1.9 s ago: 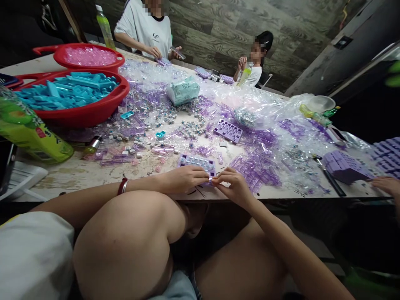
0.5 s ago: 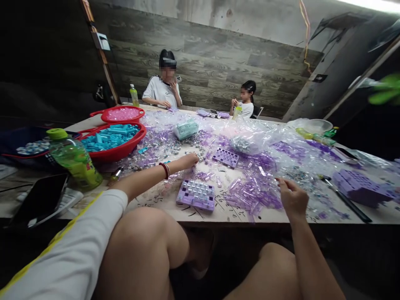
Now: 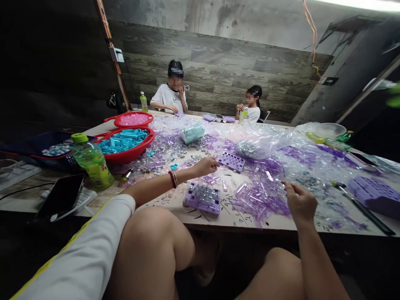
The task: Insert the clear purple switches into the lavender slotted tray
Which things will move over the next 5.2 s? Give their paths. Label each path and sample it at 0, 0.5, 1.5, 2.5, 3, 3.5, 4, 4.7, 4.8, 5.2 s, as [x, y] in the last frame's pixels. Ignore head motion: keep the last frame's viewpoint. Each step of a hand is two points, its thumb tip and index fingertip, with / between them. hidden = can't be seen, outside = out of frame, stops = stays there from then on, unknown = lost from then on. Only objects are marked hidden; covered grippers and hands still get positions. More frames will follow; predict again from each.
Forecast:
left hand: [216, 170]/[220, 168] [219, 199]/[222, 202] [216, 201]/[216, 207] [216, 202]/[215, 205] [216, 201]/[217, 203] [234, 191]/[234, 182] [230, 190]/[225, 190] [222, 194]/[221, 189] [219, 194]/[220, 191] [218, 196]/[217, 196]
right hand: [289, 184]/[283, 182] [289, 185]/[283, 183] [305, 199]/[300, 191] [284, 182]/[277, 179] [283, 179]/[284, 179] [260, 181]/[254, 171] [227, 195]/[226, 190] [224, 199]/[220, 191] [223, 201]/[220, 193] [220, 204]/[216, 198]

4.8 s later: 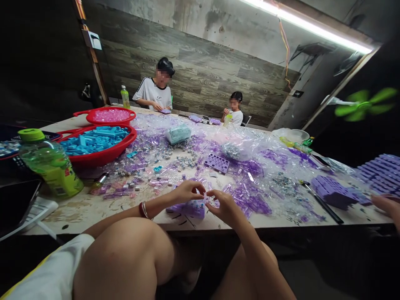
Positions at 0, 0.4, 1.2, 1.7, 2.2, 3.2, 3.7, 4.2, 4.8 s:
left hand: [205, 198]/[205, 194] [203, 200]/[202, 199] [200, 202]/[201, 199] [201, 202]/[201, 199] [201, 202]/[201, 200] [202, 205]/[203, 203] [204, 209]/[205, 202] stops
right hand: [208, 204]/[206, 197] [205, 207]/[201, 202] [204, 207]/[202, 209] [205, 208]/[201, 206] [205, 207]/[200, 208] [203, 216]/[197, 212] [204, 214]/[199, 216] [204, 207]/[200, 217] [204, 207]/[201, 215]

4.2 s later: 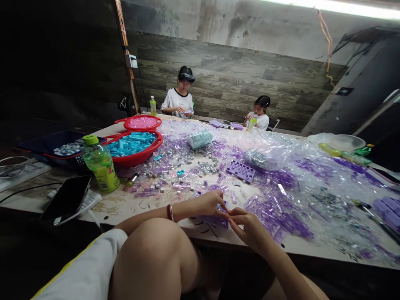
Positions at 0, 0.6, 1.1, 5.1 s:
left hand: [228, 220]/[228, 213] [229, 221]/[228, 213] [230, 220]/[227, 212] [223, 214]/[223, 206]

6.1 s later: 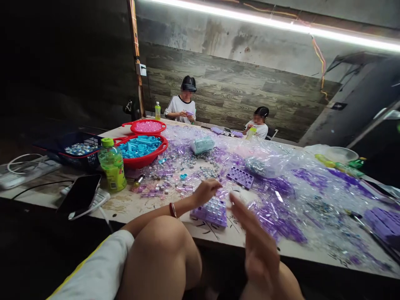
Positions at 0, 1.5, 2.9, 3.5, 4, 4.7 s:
left hand: [219, 189]/[223, 191] [210, 180]/[216, 179] [173, 163]/[177, 163] [176, 171]/[176, 172] [181, 172]/[182, 170] [202, 197]/[206, 199]
right hand: [237, 214]/[230, 194] [213, 199]/[209, 191] [256, 178]/[256, 174] [265, 191]/[265, 187] [258, 191]/[258, 187] [232, 194]/[230, 191]

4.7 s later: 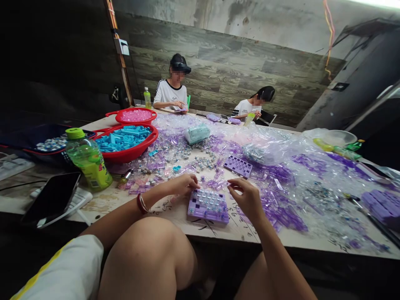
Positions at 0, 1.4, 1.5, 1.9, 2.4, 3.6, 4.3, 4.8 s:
left hand: [196, 189]/[201, 191] [196, 193]/[200, 192] [195, 191]/[200, 187] [196, 192]/[198, 190] [195, 193]/[197, 192] [196, 163]/[195, 161] [191, 153]/[190, 152] [203, 188]/[209, 185]
right hand: [228, 186]/[226, 182] [208, 191]/[204, 188] [205, 191]/[201, 188] [200, 193]/[197, 192] [199, 193]/[197, 201] [212, 187]/[206, 182] [256, 175]/[252, 175] [208, 170]/[200, 168]

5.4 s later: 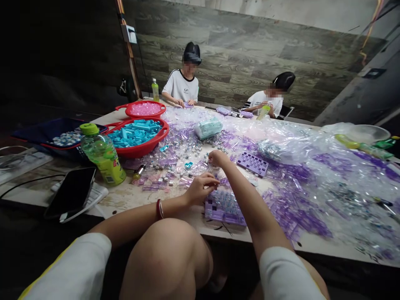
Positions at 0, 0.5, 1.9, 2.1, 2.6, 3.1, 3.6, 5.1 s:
left hand: [217, 187]/[222, 184] [236, 195]/[240, 193] [240, 196]/[241, 191] [241, 196]/[244, 193] [240, 198]/[241, 195] stops
right hand: [210, 162]/[210, 160] [255, 195]/[256, 196] [253, 218]/[244, 216] [253, 218]/[243, 214] [253, 218]/[243, 214] [252, 218]/[241, 213] [252, 218]/[240, 212] [255, 221]/[241, 214]

